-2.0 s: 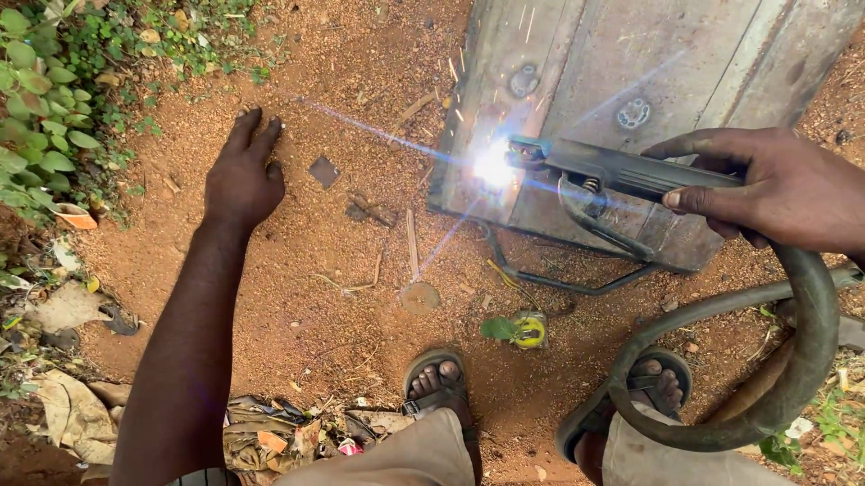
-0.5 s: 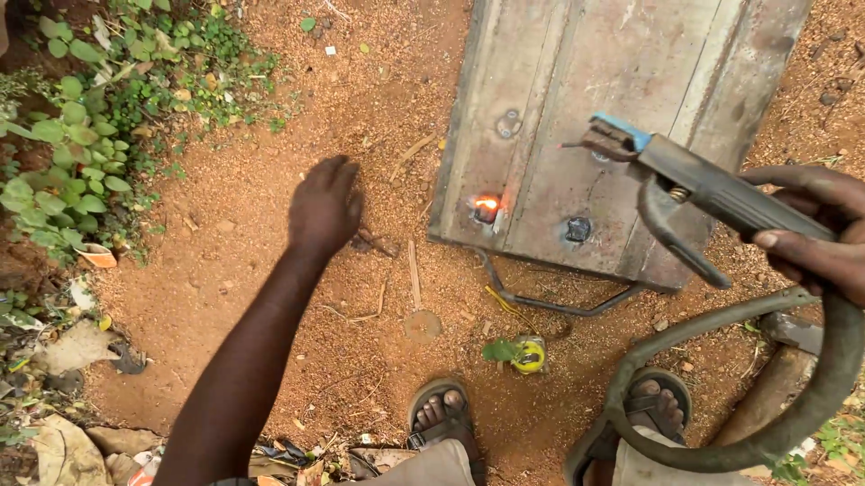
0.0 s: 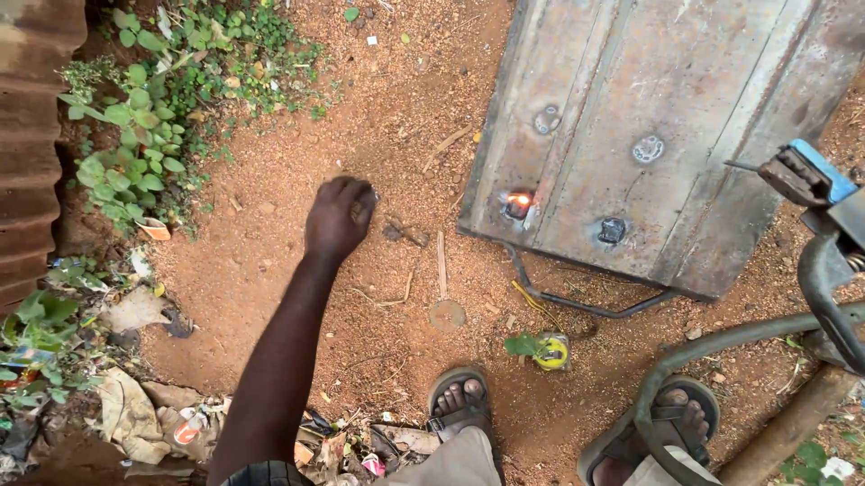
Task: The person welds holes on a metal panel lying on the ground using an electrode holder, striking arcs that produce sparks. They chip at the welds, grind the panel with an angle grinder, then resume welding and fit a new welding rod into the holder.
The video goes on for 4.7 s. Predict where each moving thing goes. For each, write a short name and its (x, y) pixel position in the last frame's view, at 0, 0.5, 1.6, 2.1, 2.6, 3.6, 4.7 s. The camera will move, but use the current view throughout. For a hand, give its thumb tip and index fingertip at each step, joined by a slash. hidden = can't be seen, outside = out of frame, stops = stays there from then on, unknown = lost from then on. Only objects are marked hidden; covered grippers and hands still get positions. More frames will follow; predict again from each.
small dark square metal piece: (370, 197) (397, 255) hidden hidden hidden hidden hidden
left hand: (365, 199)/(365, 186) (406, 249)/(399, 246) unknown

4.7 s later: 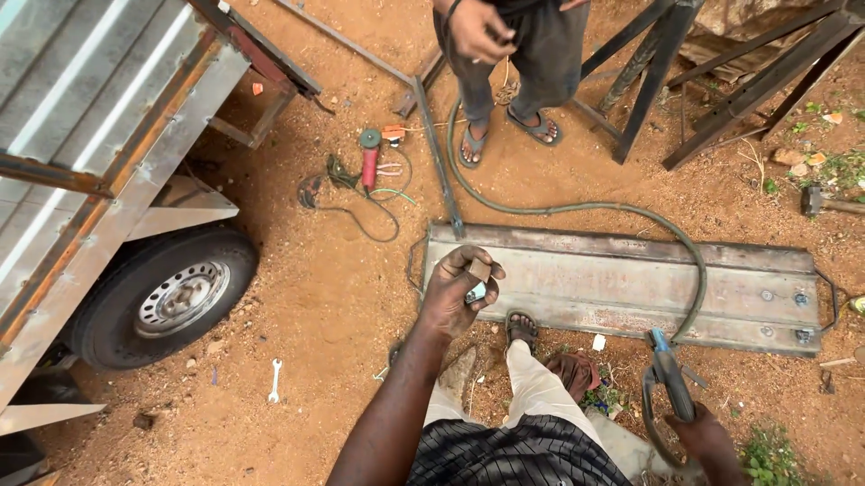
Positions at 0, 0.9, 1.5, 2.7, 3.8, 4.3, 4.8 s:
electrode holder with blue tip: (669, 375) (554, 441) (547, 450) (581, 411) (505, 347) (491, 341) (486, 337)
small dark square metal piece: (478, 270) (383, 381) (369, 360) (374, 310) (334, 268) stops
small shiny square metal piece: (476, 292) (241, 409) hidden (345, 308) hidden hidden hidden
left hand: (481, 265)/(482, 261) (246, 399)/(243, 402) (290, 376)/(301, 373) (344, 292)/(356, 289) (392, 196)/(398, 191) (378, 185)/(392, 184) (377, 190)/(386, 182)
right hand: (665, 419)/(682, 415) (525, 483)/outside outside (547, 437)/(562, 448) (479, 352)/(491, 365) (468, 335)/(483, 350) (457, 337)/(467, 339)

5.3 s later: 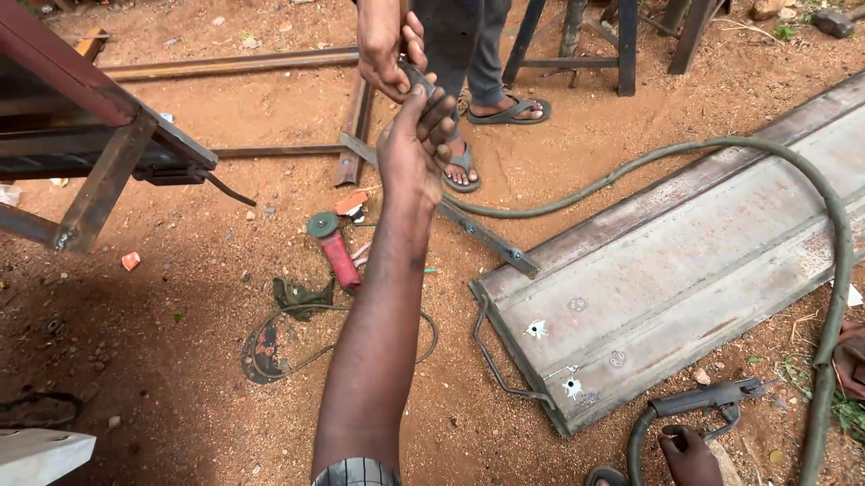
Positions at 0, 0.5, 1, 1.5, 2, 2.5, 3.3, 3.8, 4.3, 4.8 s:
red angle grinder: (335, 252) (335, 252) (335, 252) (335, 252) (335, 252) (335, 252) (335, 252) (343, 256) (432, 309) (596, 307)
pointed gray metal strip: (416, 78) (447, 134) (453, 123) (470, 244) (482, 328) (406, 309) (552, 338) (568, 335) (560, 328) (560, 328)
left hand: (418, 95)/(439, 94) (446, 146)/(450, 139) (446, 128)/(454, 118) (426, 86)/(422, 81) (480, 332)/(477, 326) (407, 306)/(407, 305) (388, 313)/(383, 320) (365, 277)/(343, 288) (446, 353)/(436, 352) (556, 364)/(536, 333)
right hand: (659, 436)/(667, 431) (650, 432)/(654, 426) outside/(669, 481) outside (636, 418)/(636, 412) (435, 300)/(434, 308) (554, 340)/(555, 338) (581, 328)/(579, 320) (529, 349)/(521, 338) (584, 317)/(591, 313)

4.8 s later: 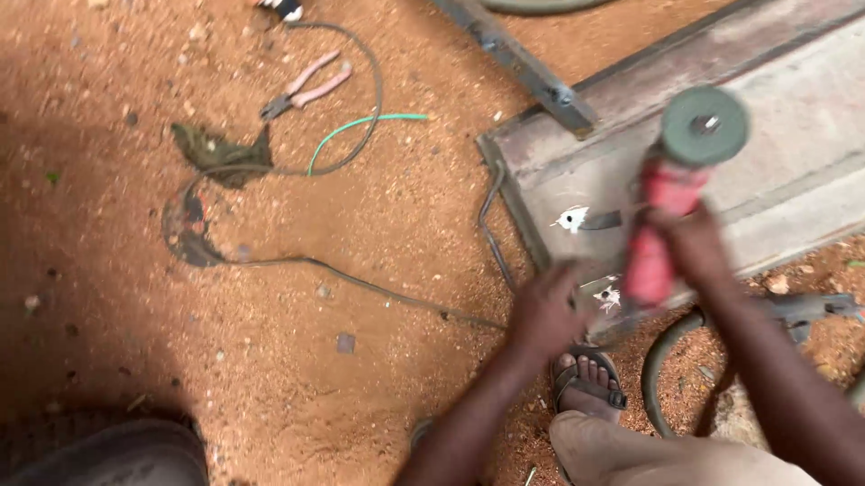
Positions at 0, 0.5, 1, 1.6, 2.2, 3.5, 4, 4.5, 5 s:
red angle grinder: (670, 205) (697, 196) (696, 199) (696, 199) (696, 199) (698, 189) (752, 270) (772, 329) (736, 361)
pink-handled pliers: (304, 88) (304, 88) (304, 88) (311, 132) (439, 247) (593, 320) (719, 329) (645, 354) (637, 336)
pointed gray metal strip: (603, 220) (603, 220) (583, 217) (590, 230) (636, 256) (580, 248) (688, 255) (620, 293) (624, 280)
left hand: (594, 296)/(568, 245) (335, 145)/(308, 116) (323, 138)/(303, 87) (326, 163)/(311, 163) (420, 270)/(422, 249) (586, 357)/(575, 326) (703, 378)/(673, 320) (653, 388)/(618, 344) (642, 373)/(622, 344)
right hand: (643, 215)/(651, 203) (672, 213)/(701, 200) (605, 256)/(607, 215) (594, 248)/(588, 227) (638, 281)/(630, 258) (691, 236)/(734, 200) (763, 292)/(733, 261) (779, 345)/(783, 317) (729, 395)/(744, 352)

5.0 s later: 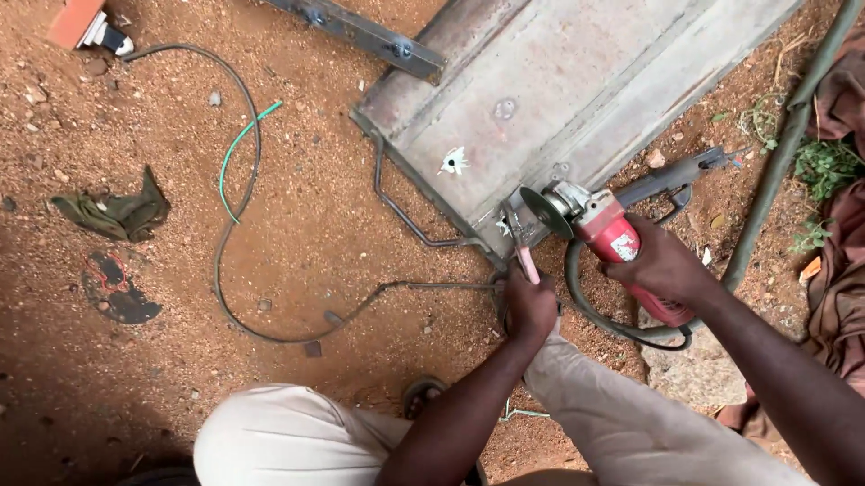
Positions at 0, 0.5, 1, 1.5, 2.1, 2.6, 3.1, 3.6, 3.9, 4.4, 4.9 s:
red angle grinder: (616, 243) (614, 229) (608, 224) (603, 218) (599, 215) (605, 217) (603, 215) (603, 212) (603, 210) (600, 209) (618, 216)
pink-handled pliers: (522, 248) (520, 241) (520, 241) (526, 241) (533, 239) (535, 237) (534, 234) (534, 234) (536, 233) (538, 234) (453, 228)
pointed gray metal strip: (515, 201) (509, 199) (509, 200) (512, 201) (513, 198) (512, 197) (511, 195) (509, 195) (510, 195) (512, 195) (507, 177)
left hand: (548, 279)/(528, 259) (545, 272)/(520, 247) (545, 272)/(522, 246) (551, 272)/(527, 250) (557, 267)/(538, 249) (560, 262)/(538, 249) (563, 254)/(536, 247) (562, 254)/(534, 245) (563, 256)/(534, 245) (559, 261)/(537, 251) (466, 260)/(446, 234)
right hand: (605, 275)/(617, 233) (605, 260)/(619, 210) (596, 255)/(610, 207) (588, 251)/(601, 206) (582, 251)/(590, 211) (589, 254)/(604, 213) (588, 251)/(600, 214) (591, 252)/(604, 212) (589, 247)/(604, 209) (589, 245)/(602, 197) (602, 235)/(601, 218)

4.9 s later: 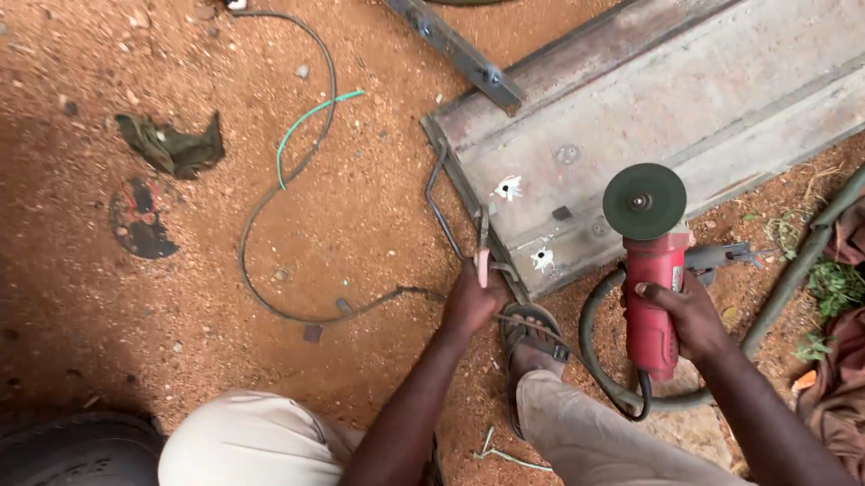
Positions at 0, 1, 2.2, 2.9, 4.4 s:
red angle grinder: (653, 277) (500, 236) (271, 232) (274, 231) (288, 236)
pink-handled pliers: (482, 251) (351, 245) stops
pointed gray metal strip: (561, 213) (561, 213) (567, 210) (572, 231) (511, 180)
left hand: (498, 281)/(483, 252) (515, 340)/(524, 311) (304, 263)/(275, 254) (309, 263)/(276, 260) (511, 195)/(503, 177)
right hand: (639, 289)/(639, 274) (501, 237)/(489, 244) (559, 210)/(575, 201) (555, 237)/(557, 232) (651, 234)/(659, 228)

